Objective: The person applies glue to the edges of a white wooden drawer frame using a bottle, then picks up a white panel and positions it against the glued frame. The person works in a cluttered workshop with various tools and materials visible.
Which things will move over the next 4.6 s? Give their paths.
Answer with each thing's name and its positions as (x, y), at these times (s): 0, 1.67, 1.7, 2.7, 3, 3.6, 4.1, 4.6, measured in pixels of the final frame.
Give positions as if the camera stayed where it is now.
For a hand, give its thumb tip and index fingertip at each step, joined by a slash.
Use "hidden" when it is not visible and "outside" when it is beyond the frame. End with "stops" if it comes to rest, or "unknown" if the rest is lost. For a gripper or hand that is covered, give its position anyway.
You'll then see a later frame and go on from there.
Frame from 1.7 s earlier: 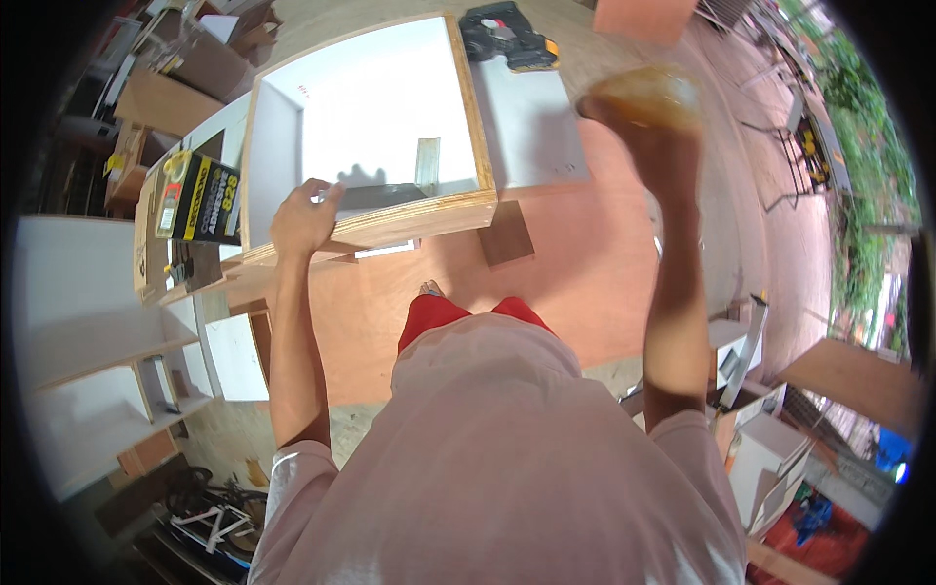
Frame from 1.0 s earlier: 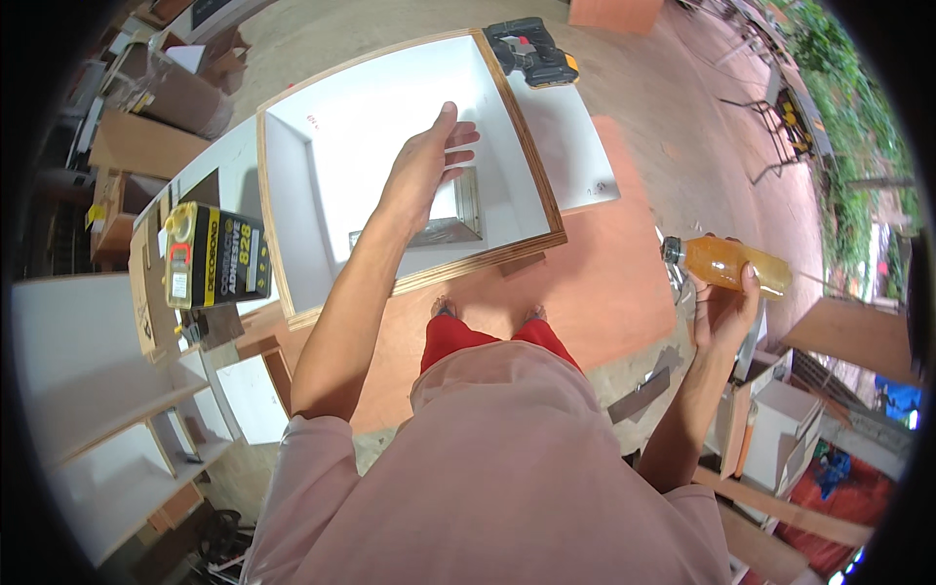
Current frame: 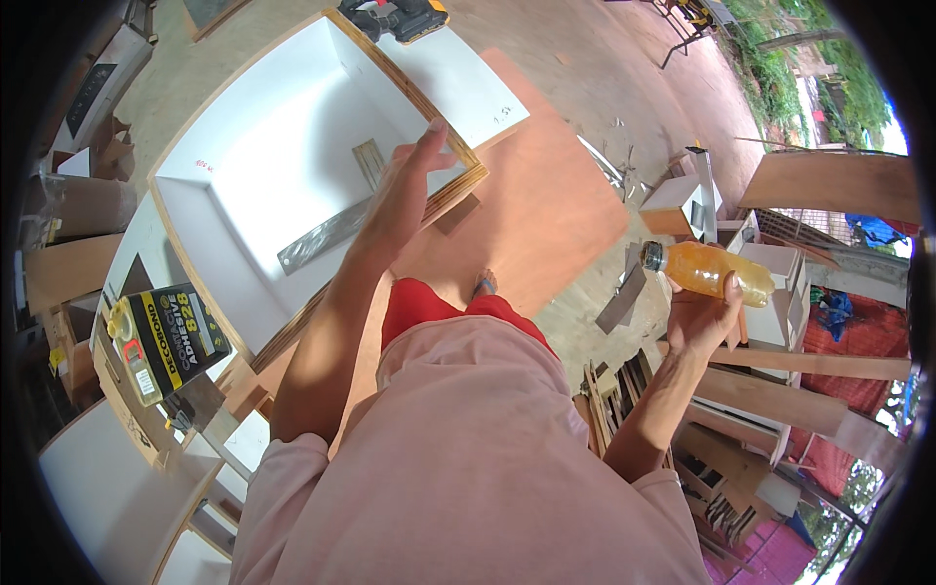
plastic bottle of amber glue: (709, 272) (514, 186) (506, 181) (483, 161) (502, 143) (504, 153) (405, 226) (398, 230)
left hand: (435, 126)/(445, 149) (366, 299)/(363, 273) (365, 304)/(359, 280) (335, 278)/(313, 256) (327, 273)/(302, 249) (327, 272)/(304, 249) (265, 282)/(263, 257) (277, 330)/(259, 307)
right hand: (735, 274)/(717, 244) (457, 208)/(484, 186) (451, 204)/(479, 184) (421, 196)/(455, 175) (432, 185)/(471, 154) (450, 168)/(476, 161) (348, 258)/(385, 218) (344, 262)/(380, 234)

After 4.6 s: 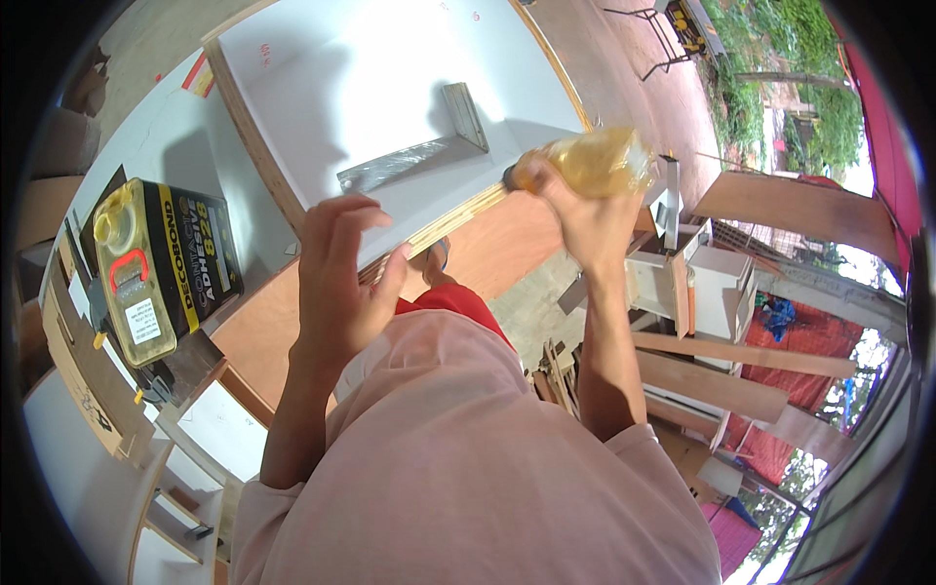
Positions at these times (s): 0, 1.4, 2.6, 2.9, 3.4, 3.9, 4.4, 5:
plastic bottle of amber glue: (585, 164) (599, 189) (454, 271) (419, 297) (486, 226) (646, 212) (670, 263) (651, 281)
left hand: (388, 246)/(384, 210) (352, 306)/(330, 300) (354, 300)/(341, 295) (344, 301)/(329, 295) (296, 310)/(244, 278) (342, 319)/(307, 277) (547, 175)/(561, 152) (536, 142)/(563, 148)
right hand: (516, 178)/(545, 163) (549, 186)/(575, 167) (401, 270)/(434, 232) (369, 293)/(394, 250) (399, 260)/(447, 207) (619, 207)/(623, 186) (699, 266)/(677, 247) (675, 280)/(654, 265)

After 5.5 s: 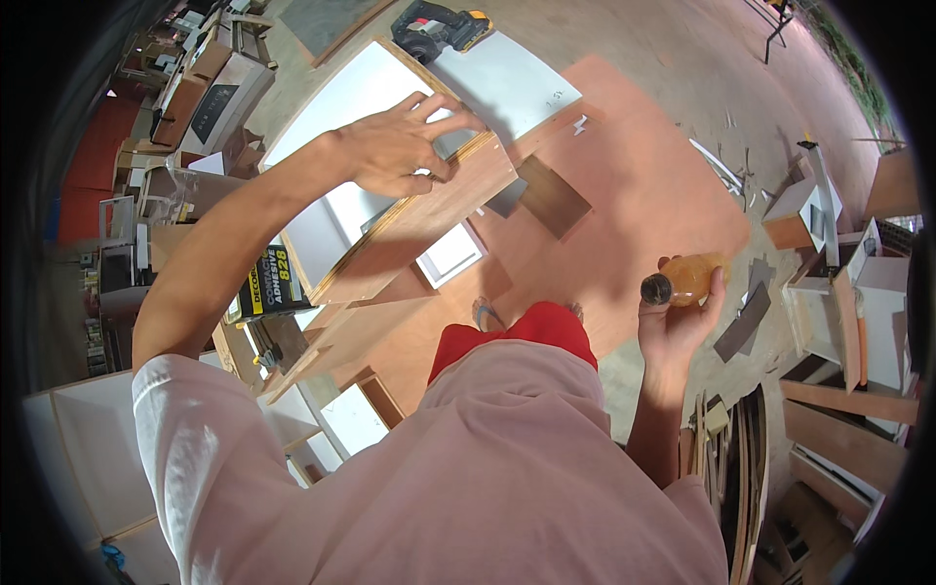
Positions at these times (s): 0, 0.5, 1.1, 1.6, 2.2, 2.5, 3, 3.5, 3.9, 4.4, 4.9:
plastic bottle of amber glue: (686, 279) (680, 260) (524, 217) (475, 218) (443, 239) (410, 254) (345, 283) (303, 270) (294, 290) (293, 282) (295, 293)
left hand: (414, 182)/(449, 174) (261, 304)/(283, 265) (343, 335)/(321, 291) (340, 329)/(316, 290) (329, 319)/(308, 282) (316, 314)/(298, 271) (324, 311)/(302, 259) (297, 281)/(290, 265) (299, 213)/(274, 202) (312, 184)/(275, 169) (311, 189)/(274, 172)
right hand: (723, 273)/(694, 256) (717, 247)/(687, 231) (549, 183)/(517, 182) (493, 181)/(464, 183) (454, 209)/(433, 212) (401, 250)/(412, 222) (330, 284)/(354, 255) (296, 290)/(306, 270) (286, 305)/(295, 280) stops

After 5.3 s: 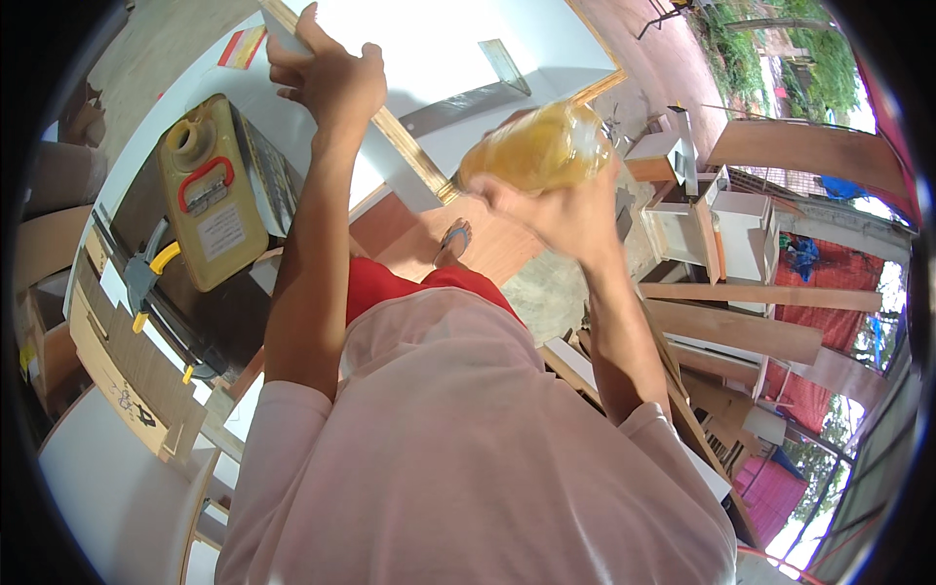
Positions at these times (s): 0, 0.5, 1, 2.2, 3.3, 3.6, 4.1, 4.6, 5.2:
plastic bottle of amber glue: (535, 151) (604, 102) (601, 102) (620, 76) (505, 123) (505, 152) (472, 105) (495, 142) (468, 68)
left hand: (369, 45)/(306, 11) (362, 52)/(307, 21) (362, 52)/(306, 27) (353, 50)/(297, 27) (302, 101)/(294, 94) (322, 116)/(314, 107) (345, 116)/(317, 113) (337, 111)/(314, 112) (335, 113)/(313, 113)
right hand: (487, 169)/(516, 133) (558, 113)/(579, 104) (557, 114)/(580, 97) (576, 90)/(598, 79) (458, 181)/(455, 133) (467, 198)/(452, 144) (442, 162)/(440, 123) (449, 192)/(434, 132) (432, 132)/(425, 94)

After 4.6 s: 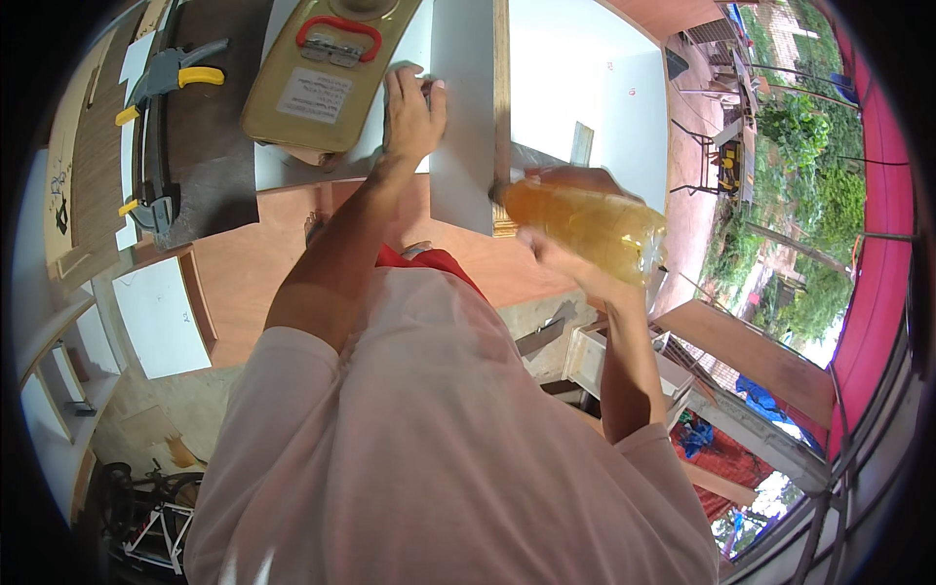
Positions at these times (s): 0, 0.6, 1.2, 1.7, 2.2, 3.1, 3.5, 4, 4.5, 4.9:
plastic bottle of amber glue: (582, 222) (601, 152) (582, 109) (584, 104) (585, 151) (577, 43) outside outside (572, 50) outside
right hand: (516, 231)/(542, 177) (538, 174)/(551, 141) (518, 141)/(531, 98) (525, 144)/(537, 108) (533, 165)/(538, 120) (529, 70)/(533, 40) (528, 22)/(537, 0) outside (520, 68)/(527, 33) outside

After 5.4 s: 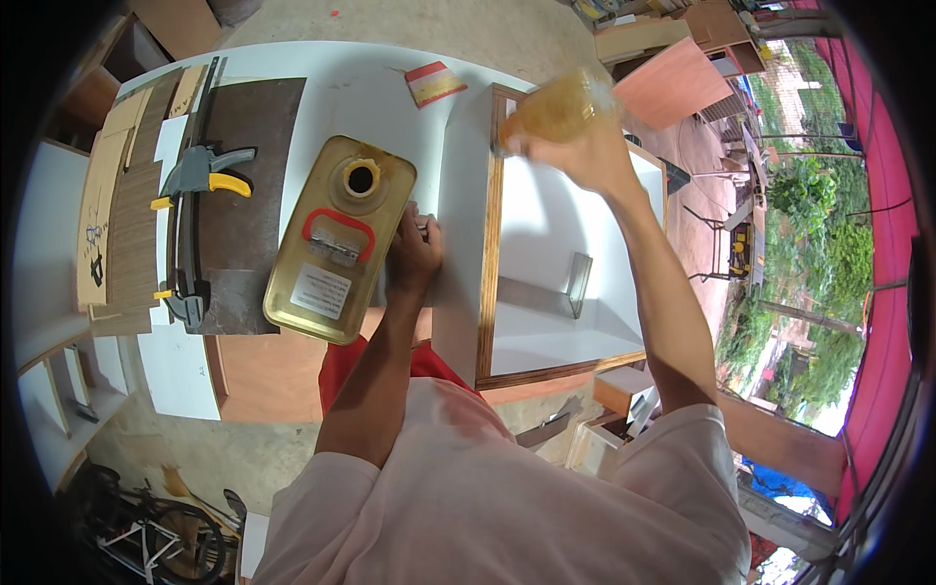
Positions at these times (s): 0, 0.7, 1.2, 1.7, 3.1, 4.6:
plastic bottle of amber glue: (556, 111) (582, 88) (540, 77) (504, 67) (522, 36) (523, 72)
right hand: (514, 144)/(527, 115) (536, 106)/(554, 79) (506, 102)/(516, 82) (500, 117)/(503, 86) (514, 82)/(516, 58) (508, 125)/(511, 88)

